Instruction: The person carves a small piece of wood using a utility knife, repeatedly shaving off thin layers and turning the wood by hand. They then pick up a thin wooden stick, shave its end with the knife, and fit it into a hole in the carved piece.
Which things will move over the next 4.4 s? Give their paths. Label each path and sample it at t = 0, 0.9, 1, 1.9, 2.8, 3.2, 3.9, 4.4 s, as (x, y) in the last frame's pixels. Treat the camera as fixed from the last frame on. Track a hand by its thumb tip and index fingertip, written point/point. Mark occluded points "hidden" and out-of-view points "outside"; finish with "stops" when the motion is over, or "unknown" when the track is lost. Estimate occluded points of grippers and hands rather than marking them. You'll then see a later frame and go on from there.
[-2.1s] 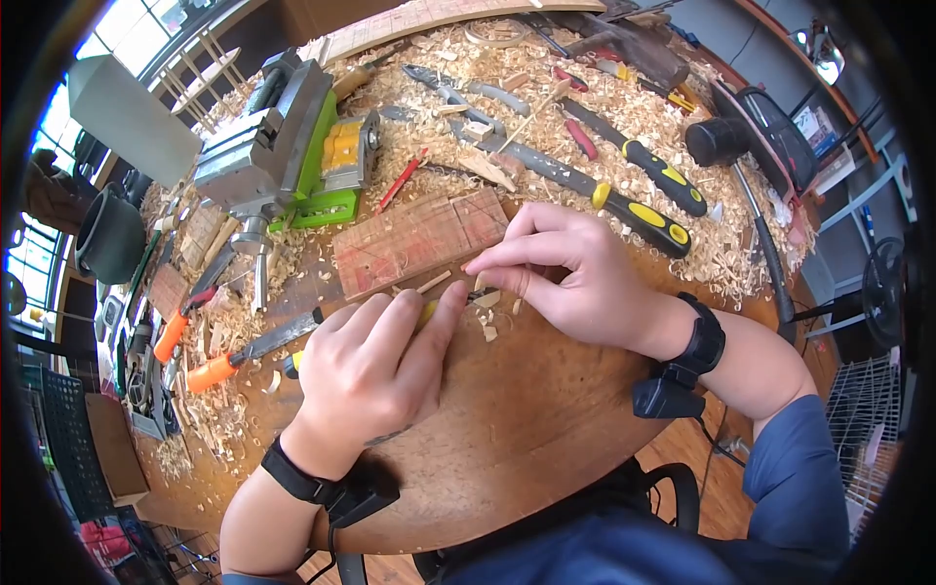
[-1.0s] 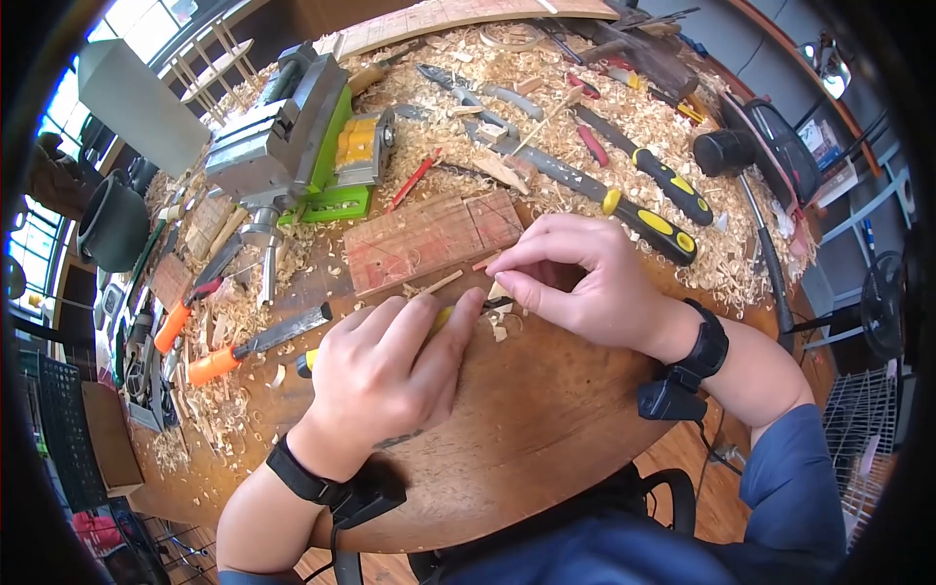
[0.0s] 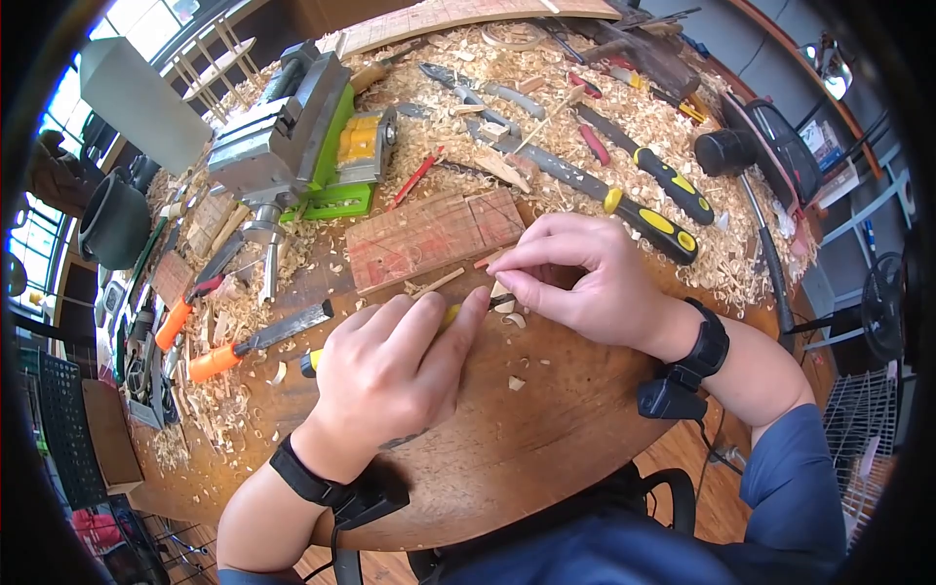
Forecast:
left hand: (453, 330)/(482, 292) (434, 337)/(478, 278) (438, 334)/(478, 279) stops

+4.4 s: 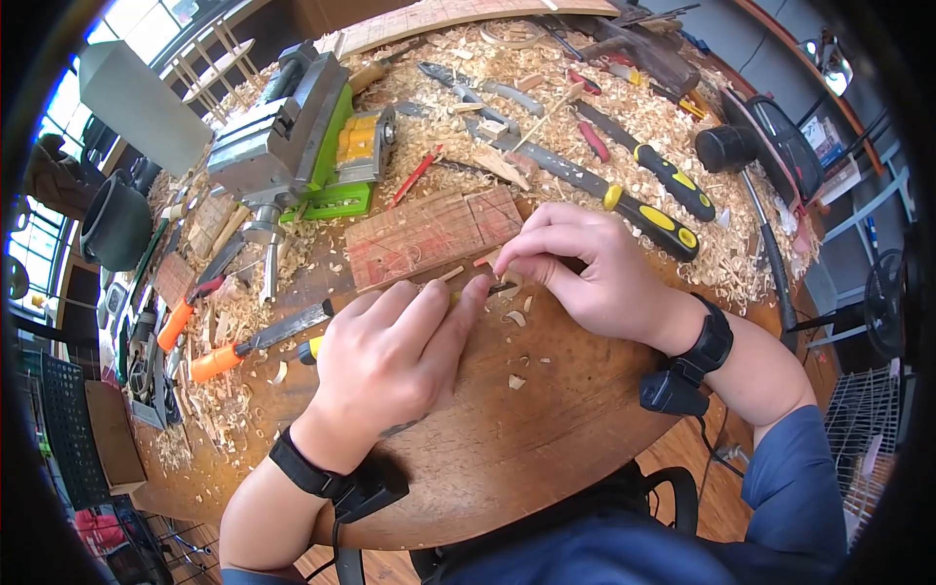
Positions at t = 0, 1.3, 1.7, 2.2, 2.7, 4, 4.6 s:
left hand: (442, 330)/(478, 275) (454, 329)/(487, 283) (459, 319)/(487, 273) (459, 319)/(486, 279) (462, 335)/(491, 291) (456, 323)/(487, 274) (459, 337)/(493, 284)

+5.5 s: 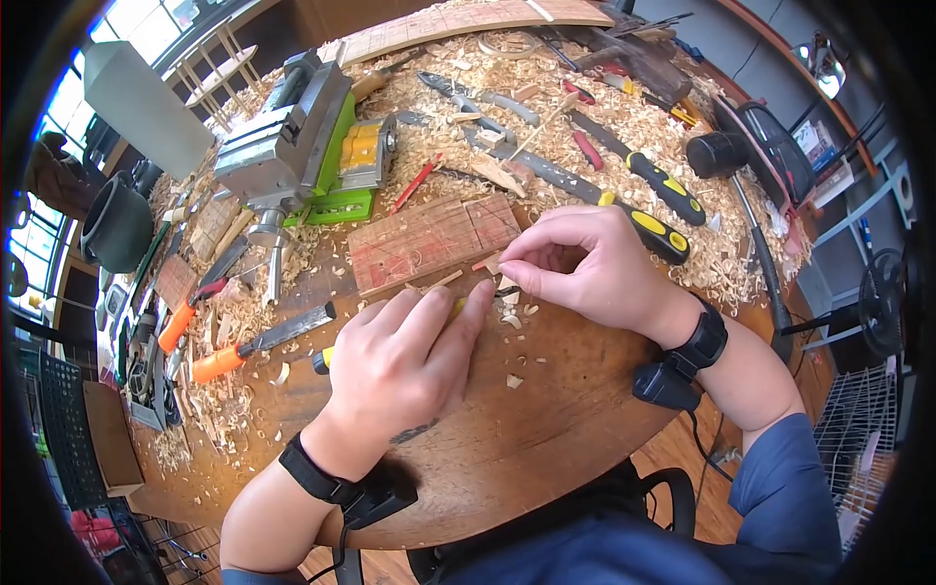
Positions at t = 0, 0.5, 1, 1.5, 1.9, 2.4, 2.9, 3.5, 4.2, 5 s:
yellow and black utility knife: (455, 309) (455, 323) (454, 304) (453, 318) (454, 318) (417, 303) (401, 300) (401, 304) (405, 306) (417, 320)
small pale carved wood piece: (507, 285) (506, 286) (506, 286) (505, 284) (504, 282) (513, 242) (511, 222) (499, 255) (497, 268) (514, 300)
left hand: (452, 331)/(485, 284) (462, 333)/(487, 295) (460, 317)/(484, 280) (465, 332)/(487, 293) (456, 338)/(489, 286) (424, 322)/(451, 270) (416, 314)/(434, 268) (417, 314)/(437, 267) (423, 318)/(440, 271) (435, 329)/(453, 288)
right hand: (508, 271)/(508, 262) (508, 271)/(508, 262) (509, 274)/(500, 262) (510, 271)/(499, 261) (508, 271)/(500, 259) (525, 233)/(521, 217) (531, 232)/(525, 205) (525, 264)/(490, 219) (514, 291)/(493, 247) (516, 280)/(507, 283)

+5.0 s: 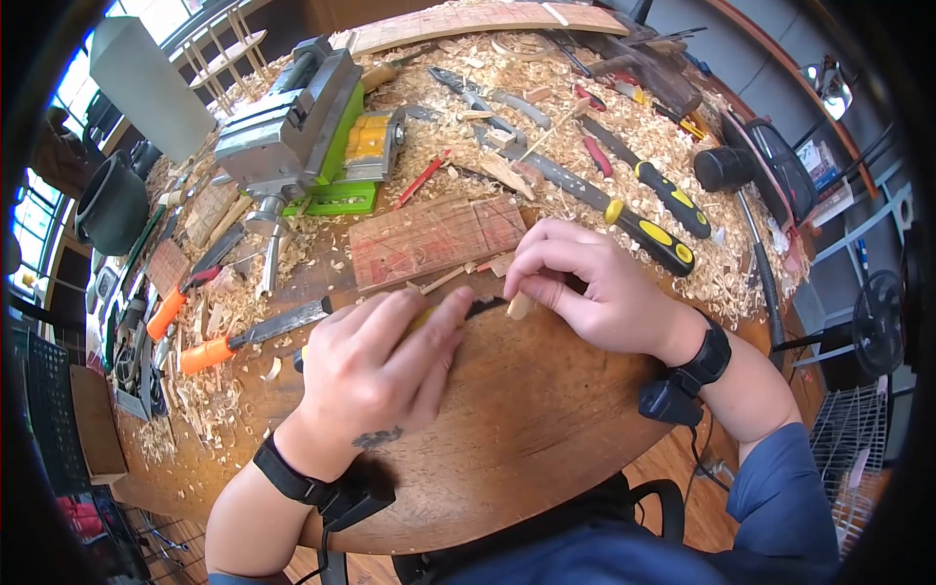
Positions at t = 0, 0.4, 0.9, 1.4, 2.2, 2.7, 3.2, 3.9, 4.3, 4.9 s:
yellow and black utility knife: (420, 320) (432, 320) (442, 318) (444, 319) (457, 331) (451, 329) (411, 315) (439, 328) (443, 330) (458, 319)
left hand: (437, 331)/(459, 289) (446, 335)/(474, 296) (459, 344)/(486, 304) (457, 339)/(488, 296) (461, 349)/(493, 306) (458, 347)/(490, 303) (432, 327)/(453, 279) (455, 344)/(482, 305) (458, 349)/(484, 308) (461, 344)/(491, 293)

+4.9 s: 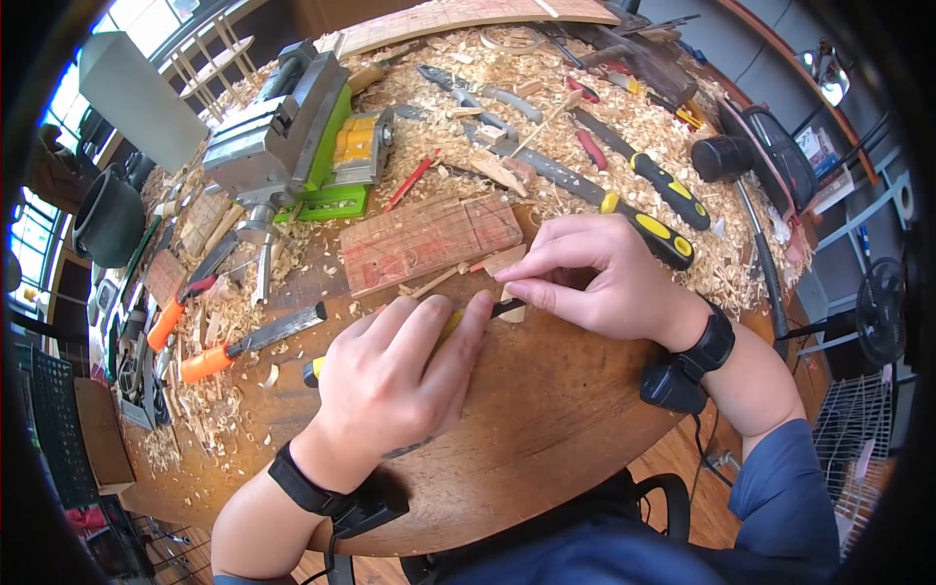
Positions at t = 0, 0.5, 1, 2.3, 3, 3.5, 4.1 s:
yellow and black utility knife: (450, 322) (457, 322) (461, 333) (464, 330) (464, 329) (466, 340) (456, 323)
left hand: (455, 347)/(482, 295) (457, 346)/(487, 296) (461, 356)/(490, 315) (459, 351)/(493, 304) (453, 349)/(489, 302) (459, 360)/(494, 313) (456, 345)/(489, 296)

